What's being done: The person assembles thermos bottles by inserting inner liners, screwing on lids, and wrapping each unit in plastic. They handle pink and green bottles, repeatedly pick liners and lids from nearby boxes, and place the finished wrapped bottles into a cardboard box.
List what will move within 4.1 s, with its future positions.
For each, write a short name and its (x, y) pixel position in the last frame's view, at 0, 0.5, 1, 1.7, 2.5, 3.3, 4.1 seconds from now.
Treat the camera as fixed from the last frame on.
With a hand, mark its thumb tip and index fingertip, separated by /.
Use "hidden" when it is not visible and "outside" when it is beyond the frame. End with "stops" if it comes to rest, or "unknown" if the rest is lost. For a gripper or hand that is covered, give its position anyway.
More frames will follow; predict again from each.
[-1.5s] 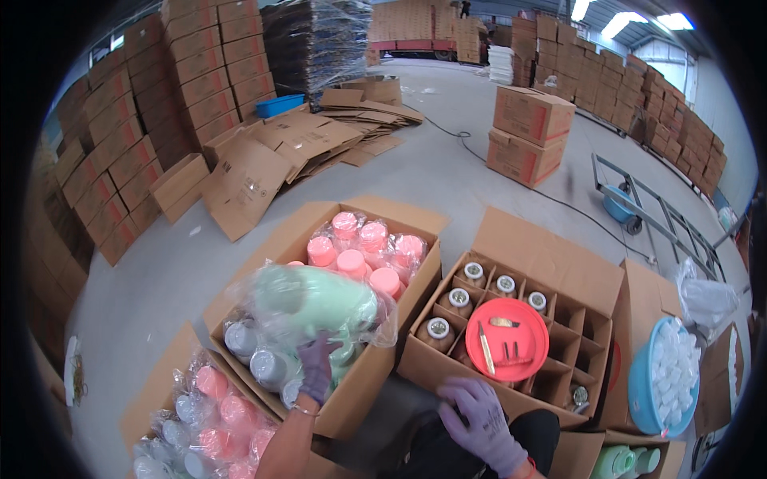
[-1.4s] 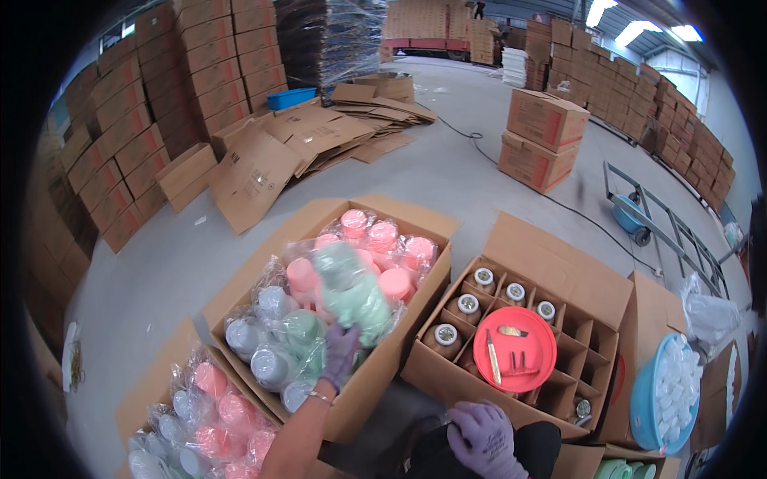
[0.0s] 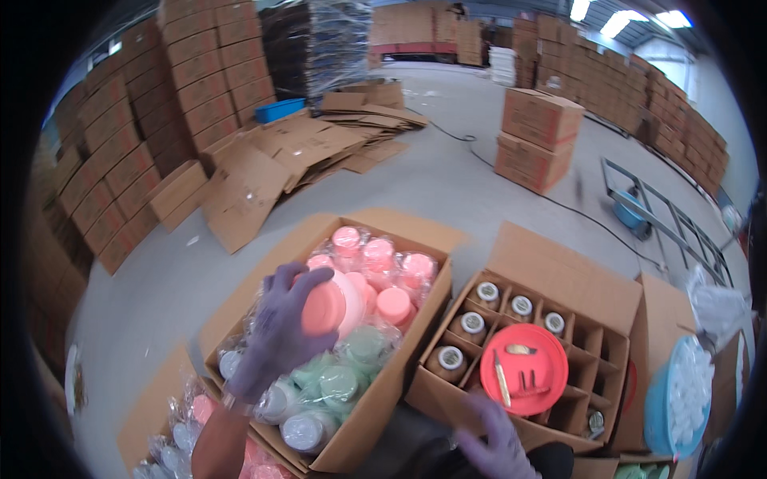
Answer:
pink thermos body: (345, 303) (548, 447) outside outside outside stops
pink cup cap: (321, 308) (384, 466) (504, 375) (508, 367) stops
pink thermos base with black center: hidden (619, 396) outside outside (554, 454) (508, 353) (522, 351)
silver glass liner: (554, 325) (554, 325) (554, 325) (554, 325) (554, 325) (548, 320) (602, 380)
left hand: (325, 338)/(320, 284) outside/(391, 454) (516, 387)/(507, 369) outside (541, 464)/(543, 436) (493, 356)/(490, 346) (561, 387)/(559, 360)
right hand: (458, 432)/(467, 403) (629, 430)/(616, 401) outside outside/(576, 469) (578, 458)/(580, 433) (539, 331)/(541, 314) (574, 432)/(610, 378)

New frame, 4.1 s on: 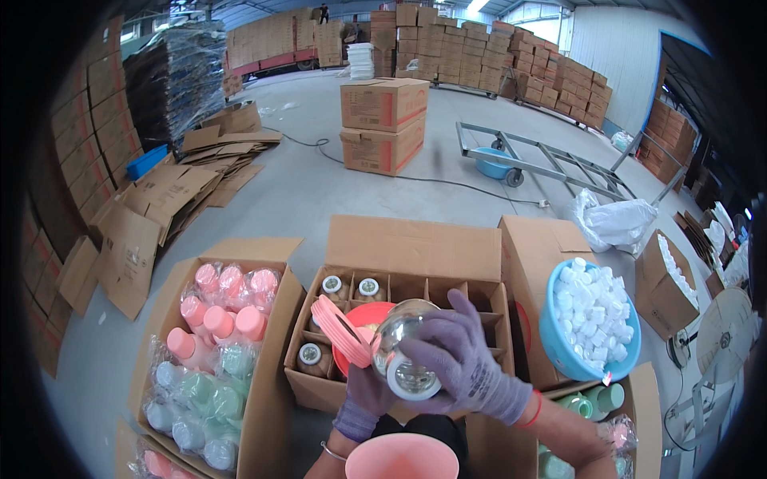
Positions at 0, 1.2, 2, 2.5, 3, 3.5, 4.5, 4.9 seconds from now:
pink thermos body: (403, 462) outside outside outside outside outside (304, 437) (341, 458)
pink thermos base with black center: (342, 332) (404, 463) (511, 478) outside outside outside (264, 409) hidden
left hand: (396, 358)/(391, 331) outside/(392, 455) outside outside outside outside (259, 474)/outside outside
right hand: (401, 401)/(401, 343) (442, 439)/(420, 433) outside/(517, 465) (519, 478)/(512, 459) outside/(502, 465) outside (554, 297)/(556, 274) (563, 359)/(570, 337)

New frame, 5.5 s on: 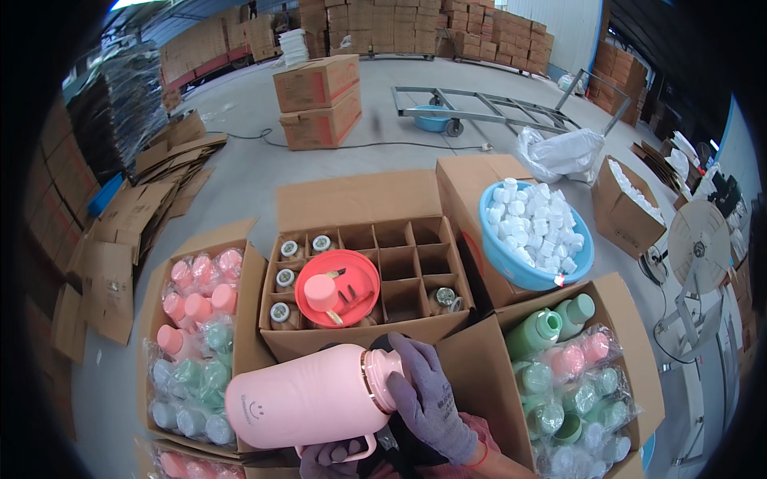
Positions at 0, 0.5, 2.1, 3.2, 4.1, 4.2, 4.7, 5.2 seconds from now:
pink thermos body: (309, 399) (228, 358) (315, 473) (392, 431) (400, 456) (426, 449) (528, 332) (516, 340)
pink cup cap: (321, 291) (313, 291) (299, 415) (382, 379) (362, 388) (394, 376) (559, 307) (517, 330)
white stopper: (404, 374) (294, 313) hidden hidden hidden hidden hidden hidden
clear plastic bag: hidden hidden (382, 401) (346, 313) (384, 419) (426, 423) (538, 323) (519, 333)
left hand: (314, 439)/(319, 427) (234, 400)/(242, 382) outside/(252, 472) (311, 337)/(311, 321) outside outside (431, 458)/(441, 442) (429, 447)/(442, 443)
right hand: (390, 383)/(395, 337) (304, 315)/(302, 278) (380, 390)/(385, 386) (400, 306)/(399, 286) (413, 451)/(421, 423) (450, 426)/(454, 418) (528, 360)/(534, 347) (554, 338)/(556, 325)

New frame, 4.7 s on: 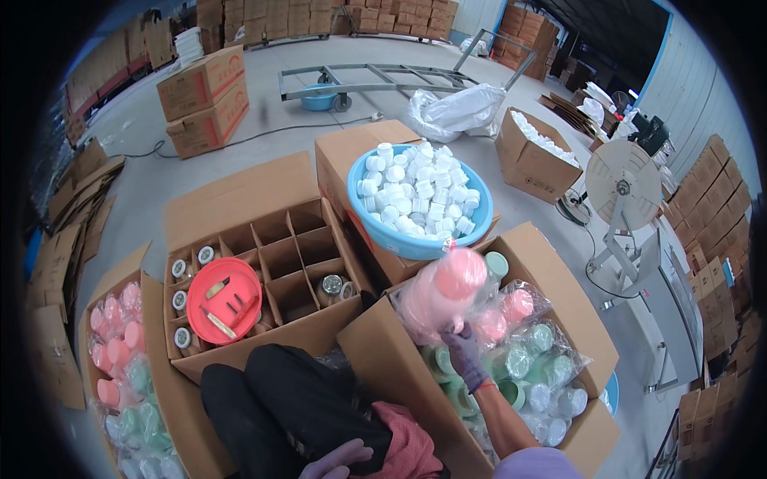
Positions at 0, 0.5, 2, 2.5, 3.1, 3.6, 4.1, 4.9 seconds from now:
pink thermos body: (431, 305) (420, 316) stops
pink cup cap: (461, 272) (419, 306) stops
clear plastic bag: (439, 295) (422, 309) stops
green thermos: (448, 300) (448, 300) (310, 448) (317, 459) (304, 438) stops
green thermos base with black center: hidden hidden (256, 409) (258, 413) (243, 366) (169, 340) (173, 338) (142, 354)
red round tray: (224, 299) (224, 299) (224, 299) (224, 299) (224, 299) (224, 297) (289, 241) (289, 241)
silver glass liner: hidden hidden hidden hidden hidden hidden (263, 321) (217, 332)
left hand: (344, 467)/(356, 444) (342, 452)/(360, 444) (242, 442)/(228, 413) (222, 434)/(217, 395) (230, 400)/(223, 360) (155, 357)/(159, 346) (156, 355)/(162, 342) (186, 346)/(177, 307)
right hand: (442, 333)/(446, 317) (470, 301)/(470, 287) (283, 383)/(274, 373) (304, 432)/(262, 382) (272, 310)/(247, 335) (257, 329)/(246, 315) (270, 311)/(260, 301) (240, 397)/(202, 309)

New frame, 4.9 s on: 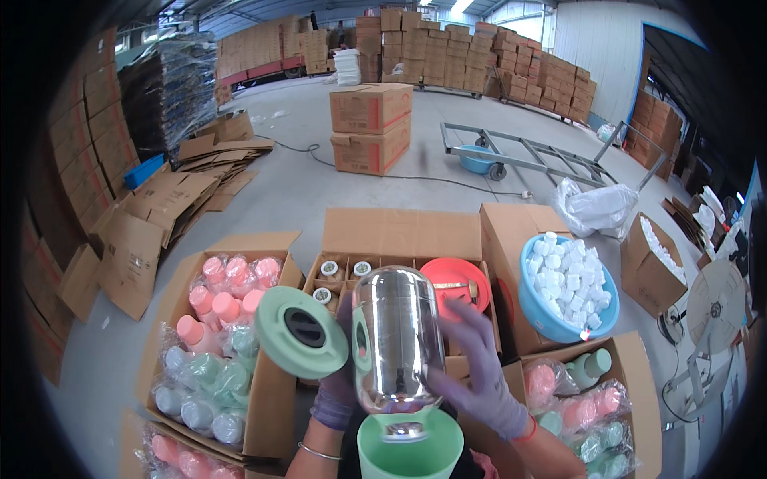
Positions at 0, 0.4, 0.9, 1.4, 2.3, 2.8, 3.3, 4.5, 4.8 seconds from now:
green thermos: (410, 451) (410, 451) (410, 451) (397, 469) outside (439, 468) (437, 444) (392, 465) (404, 470)
green thermos base with black center: (301, 332) (341, 388) (395, 406) (400, 410) outside (518, 461) (524, 441) (418, 439) (418, 445)
silver glass liner: (397, 345) (398, 408) (409, 432) hidden hidden hidden hidden hidden hidden
left hand: (363, 345)/(358, 308) (359, 404)/(357, 380) (380, 433)/(385, 398) (380, 426)/(387, 405) outside (409, 464)/(418, 453) (423, 455)/(434, 442) (370, 468)/(375, 439) (361, 443)/(374, 434)
right hand: (421, 404)/(435, 325) (417, 416)/(409, 376) (453, 375)/(443, 368) (424, 390)/(408, 387) (494, 472)/(499, 460) (519, 423)/(498, 414) (519, 412)/(495, 408) (455, 348)/(453, 340) (446, 312)/(449, 302)

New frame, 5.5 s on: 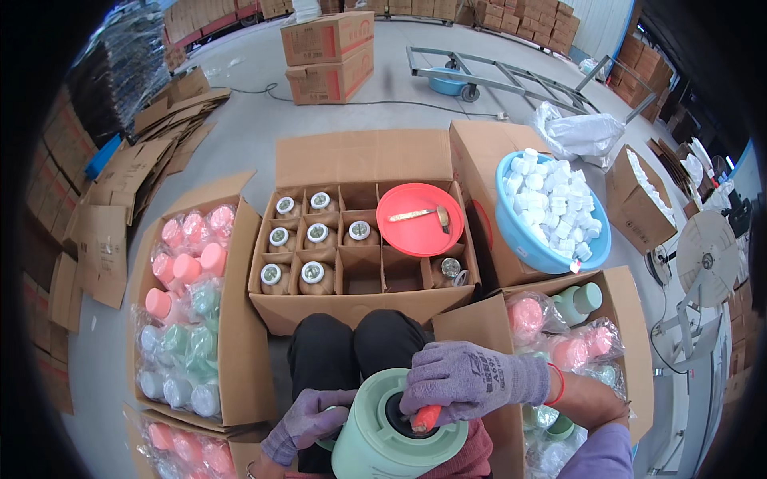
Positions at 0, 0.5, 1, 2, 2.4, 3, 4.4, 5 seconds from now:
green thermos: (386, 445) (362, 416) (290, 343) (312, 354) (309, 351) (318, 361) (301, 342) (325, 433)
green thermos base with black center: (410, 414) (361, 396) hidden hidden hidden hidden hidden hidden
red two-pronged wrench: (425, 416) (396, 240) (442, 228) stops
white stopper: hidden hidden hidden (420, 339) (409, 400) (417, 417) hidden hidden
green cup cap: (587, 297) (587, 297) (587, 297) (587, 297) (588, 296) (583, 307) (446, 381) (301, 352)
left hand: (349, 410)/(363, 400) (331, 461)/(338, 426) (265, 397)/(272, 392) (296, 397)/(312, 399) (295, 394)/(308, 388) (307, 393)/(320, 386) (281, 399)/(288, 411) (288, 460)/(275, 416)
right hand: (417, 419)/(407, 396) (395, 256)/(402, 254) (526, 203)/(531, 189) (405, 340)/(411, 303) (577, 293)/(596, 291) (589, 316)/(574, 308) (440, 389)/(431, 328) (314, 354)/(285, 328)

